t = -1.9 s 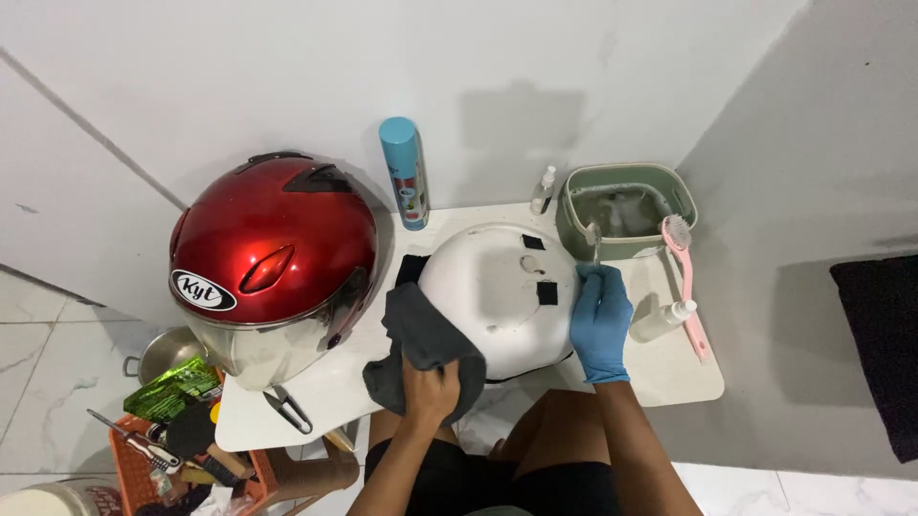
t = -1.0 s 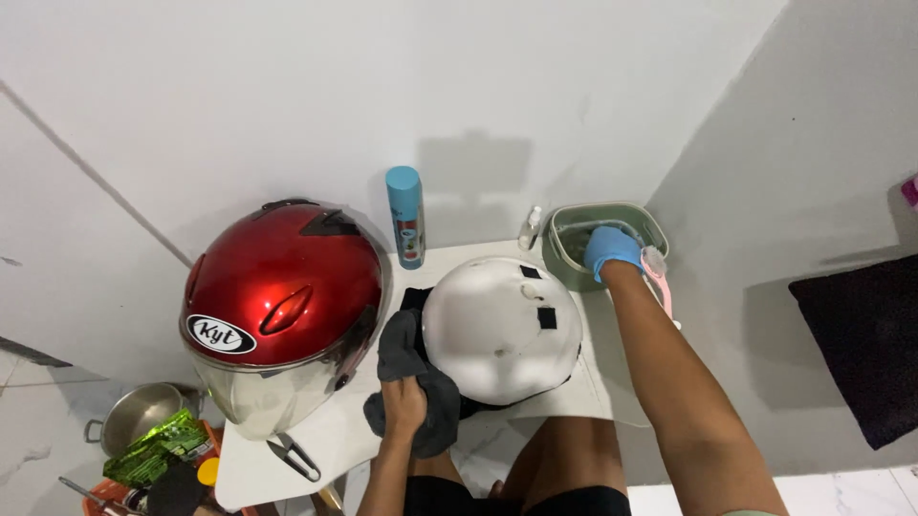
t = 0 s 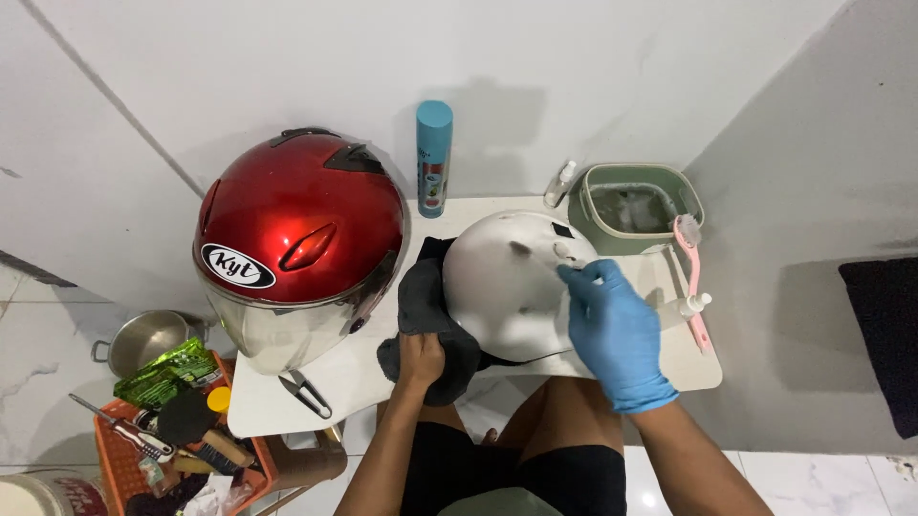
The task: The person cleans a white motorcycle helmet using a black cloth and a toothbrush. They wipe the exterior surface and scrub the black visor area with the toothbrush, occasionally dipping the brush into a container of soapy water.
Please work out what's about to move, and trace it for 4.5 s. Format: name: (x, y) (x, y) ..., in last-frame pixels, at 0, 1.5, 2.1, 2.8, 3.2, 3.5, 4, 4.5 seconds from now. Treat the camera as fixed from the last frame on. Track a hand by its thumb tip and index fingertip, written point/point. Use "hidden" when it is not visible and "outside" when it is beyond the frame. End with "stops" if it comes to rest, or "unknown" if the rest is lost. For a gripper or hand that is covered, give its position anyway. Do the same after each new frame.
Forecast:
white helmet liner: (516, 287) (523, 288) (523, 288) (524, 287) (524, 286) (523, 287) (519, 282) (533, 280)
dark gray cloth: (427, 327) (430, 328) (429, 327) (430, 327) (429, 328) (429, 328) (425, 327) (513, 269)
clear toothbrush: (545, 262) (570, 300) (546, 327) (606, 292) (587, 310) (594, 309) (596, 249) (563, 216)
left hand: (427, 329)/(432, 311) (443, 323)/(450, 306) (444, 323)/(449, 305) (447, 325)/(443, 299) (445, 323)/(447, 301) (444, 325)/(441, 301) (435, 329)/(437, 311) (578, 268)/(552, 286)
right hand: (577, 292)/(562, 274) (590, 334)/(578, 310) (572, 351)/(556, 333) (614, 321)/(604, 324) (596, 339)/(593, 317) (602, 339)/(595, 317) (612, 274)/(611, 261) (587, 252)/(588, 230)

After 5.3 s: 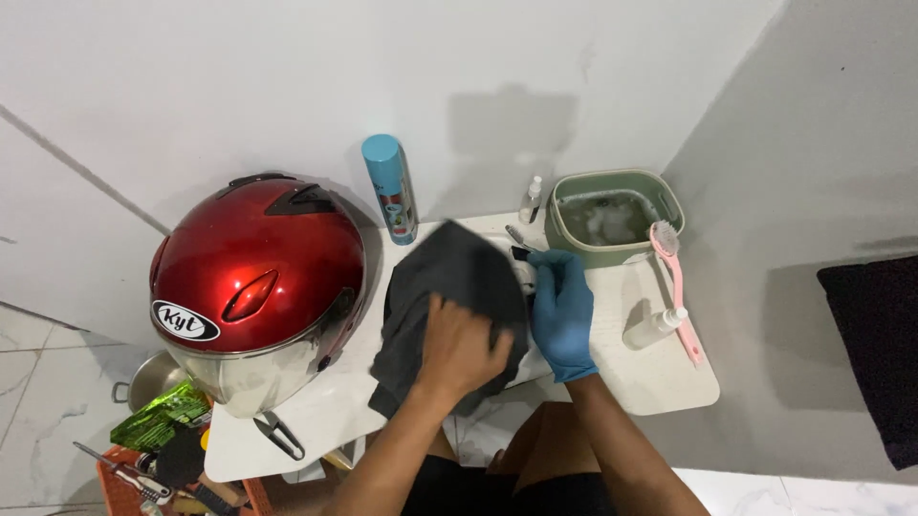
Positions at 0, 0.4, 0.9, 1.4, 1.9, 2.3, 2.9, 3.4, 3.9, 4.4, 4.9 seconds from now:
white helmet liner: (488, 307) (493, 311) (493, 314) (489, 318) (489, 318) (489, 318) (489, 318) (489, 318) (506, 325) (490, 307) (505, 316)
dark gray cloth: (448, 304) (419, 322) (429, 322) (408, 354) (422, 362) (418, 378) (421, 375) (415, 379) (463, 306) (433, 344) (468, 326)
clear toothbrush: (522, 244) (525, 239) (472, 282) (428, 384) (443, 392) (436, 385) (448, 396) (471, 382) (569, 292) (558, 285) (560, 287)
left hand: (505, 334)/(484, 342) (417, 269)/(423, 256) (414, 320)/(415, 284) (388, 343)/(418, 332) (408, 364)/(413, 399) (423, 373)/(439, 370) (410, 363)/(412, 395) (402, 363)/(423, 377) (495, 277)/(479, 297) (408, 281)/(425, 297) (514, 293)/(487, 274)
right hand: (547, 265)/(542, 261) (546, 264)/(539, 260) (498, 309)/(489, 297) (441, 396)/(425, 377) (477, 414)/(462, 431) (470, 407)/(450, 424) (470, 408)/(454, 430) (490, 409)/(470, 431) (579, 327)/(559, 312) (568, 313)/(565, 293) (567, 312)/(561, 289)

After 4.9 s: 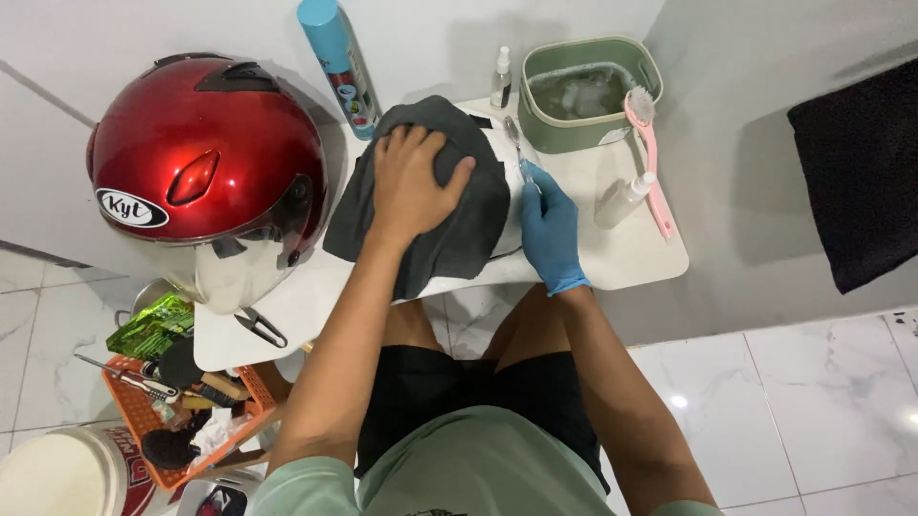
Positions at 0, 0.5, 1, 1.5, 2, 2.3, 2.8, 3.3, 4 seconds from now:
white helmet liner: (466, 191) (465, 185) (454, 188) (454, 188) (446, 195) (444, 190) (431, 203) (417, 210) (430, 215)
dark gray cloth: (427, 201) (407, 230) (353, 256) (427, 273) (484, 155) (501, 161) (523, 274) (467, 187) (515, 228)
clear toothbrush: (519, 152) (566, 133) (561, 141) (546, 124) stops
left hand: (471, 161)/(445, 146) (385, 191)/(383, 191) (341, 260)/(323, 256) (463, 303)/(466, 286) (420, 183)/(386, 126) (448, 192)/(401, 137) (391, 175)/(376, 141) (422, 182)/(391, 133) (427, 172)/(385, 131)
right hand: (530, 182)/(525, 160) (575, 161)/(567, 141) (568, 173)/(570, 163) (485, 291)/(478, 248) (444, 153)/(448, 114) (493, 137)/(503, 111) (526, 241)/(530, 237) (440, 168)/(442, 155) (485, 191)/(485, 178)

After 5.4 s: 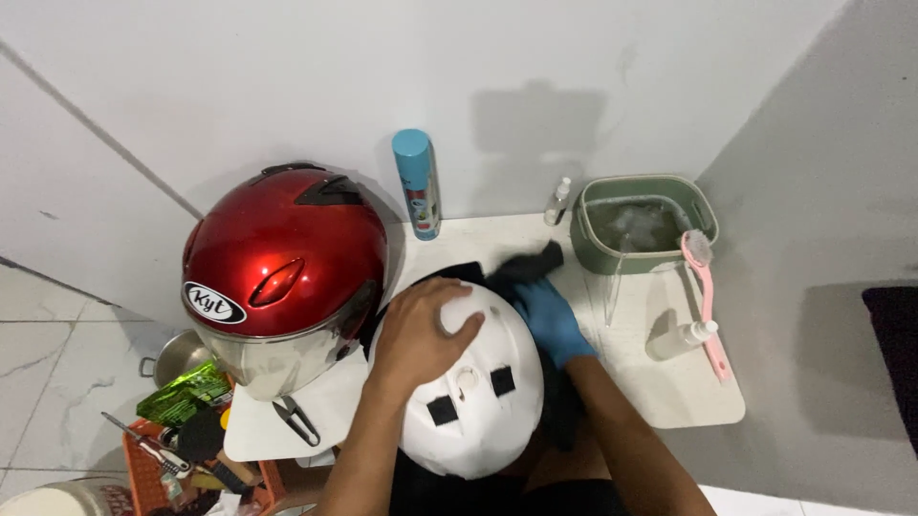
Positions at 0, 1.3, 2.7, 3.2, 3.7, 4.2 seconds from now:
white helmet liner: (462, 376) (480, 336) (478, 337) (479, 336) (469, 343) (469, 343)
dark gray cloth: (545, 322) (555, 352) (550, 354) (473, 408) (327, 443) (286, 420)
left hand: (482, 316)/(470, 291) (491, 282)/(482, 253) (464, 284)/(451, 237) (493, 388)/(515, 379) (416, 398)/(428, 376) (407, 358)/(414, 338)
right hand: (515, 301)/(509, 294) (529, 274)/(532, 252) (564, 302)/(560, 287) (460, 401)/(452, 385) outside/(331, 482) (382, 492)/(360, 499)

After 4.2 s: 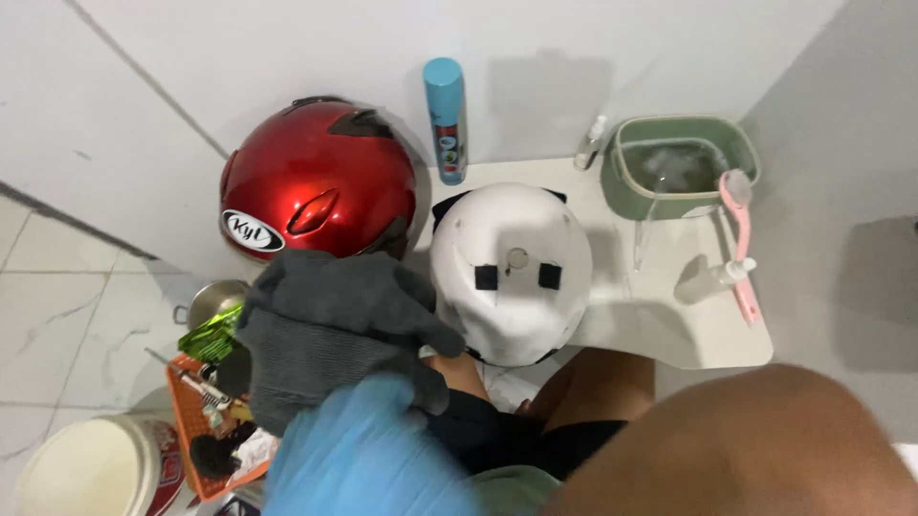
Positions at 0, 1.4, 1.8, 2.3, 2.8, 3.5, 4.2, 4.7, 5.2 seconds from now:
white helmet liner: (511, 272) (531, 293) (551, 275) (571, 278) (571, 276) (545, 260) (541, 268) (559, 252) (536, 265)
dark gray cloth: (341, 333) (488, 255) (463, 275) (488, 253) (491, 262) (514, 244) (469, 301) (510, 276) (471, 306)
left hand: (437, 306)/(444, 287) (504, 266)/(507, 256) (460, 269)/(475, 258) (492, 217)/(508, 212) (470, 263)/(504, 232) (533, 239)/(544, 197) (506, 341)/(500, 291) (519, 306)/(523, 268) (517, 318)/(512, 291)
right hand: (433, 402)/(411, 409) (564, 342)/(618, 283) (576, 313)/(621, 255) (576, 323)/(618, 259) (580, 327)/(614, 260) (579, 322)/(611, 261) (578, 322)/(614, 259) (574, 308)/(616, 255) (555, 318)/(603, 258)

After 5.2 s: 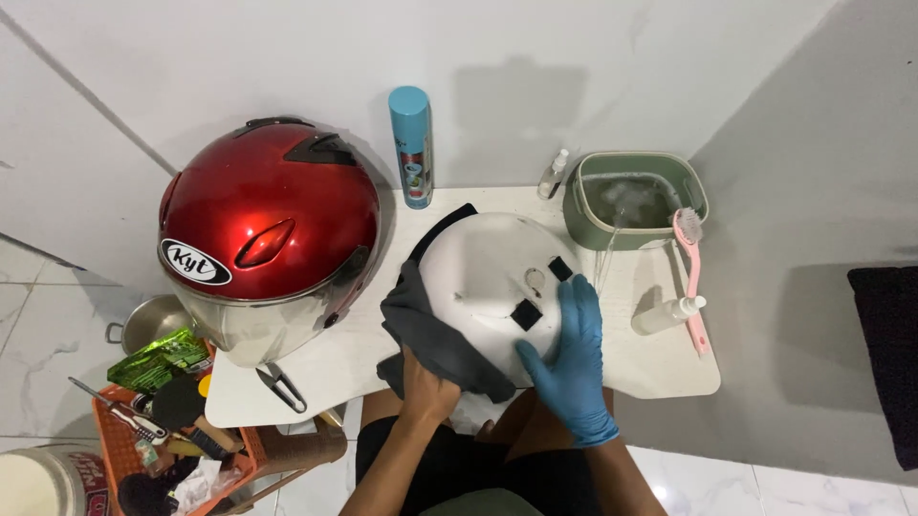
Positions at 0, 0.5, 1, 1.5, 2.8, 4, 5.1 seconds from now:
white helmet liner: (495, 295) (500, 288) (495, 284) (503, 264) (488, 279) (508, 297) (518, 290)
dark gray cloth: (430, 333) (446, 297) (422, 325) (438, 288) (448, 248) (447, 280) (453, 283)
clear toothbrush: (607, 251) (607, 251) (607, 251) (607, 251) (610, 245) (605, 240) (587, 282)
left hand: (477, 344)/(472, 317) (445, 300)/(435, 271) (417, 319)/(422, 295) (437, 268)/(451, 226) (464, 250)/(465, 232) (457, 274)/(466, 231) (463, 303)/(464, 268)
right hand: (515, 344)/(561, 284) (500, 351)/(541, 296) (533, 323)/(572, 280) (533, 296)/(575, 265) (596, 273)/(606, 267) (610, 257)/(606, 257) (595, 306)/(588, 312)

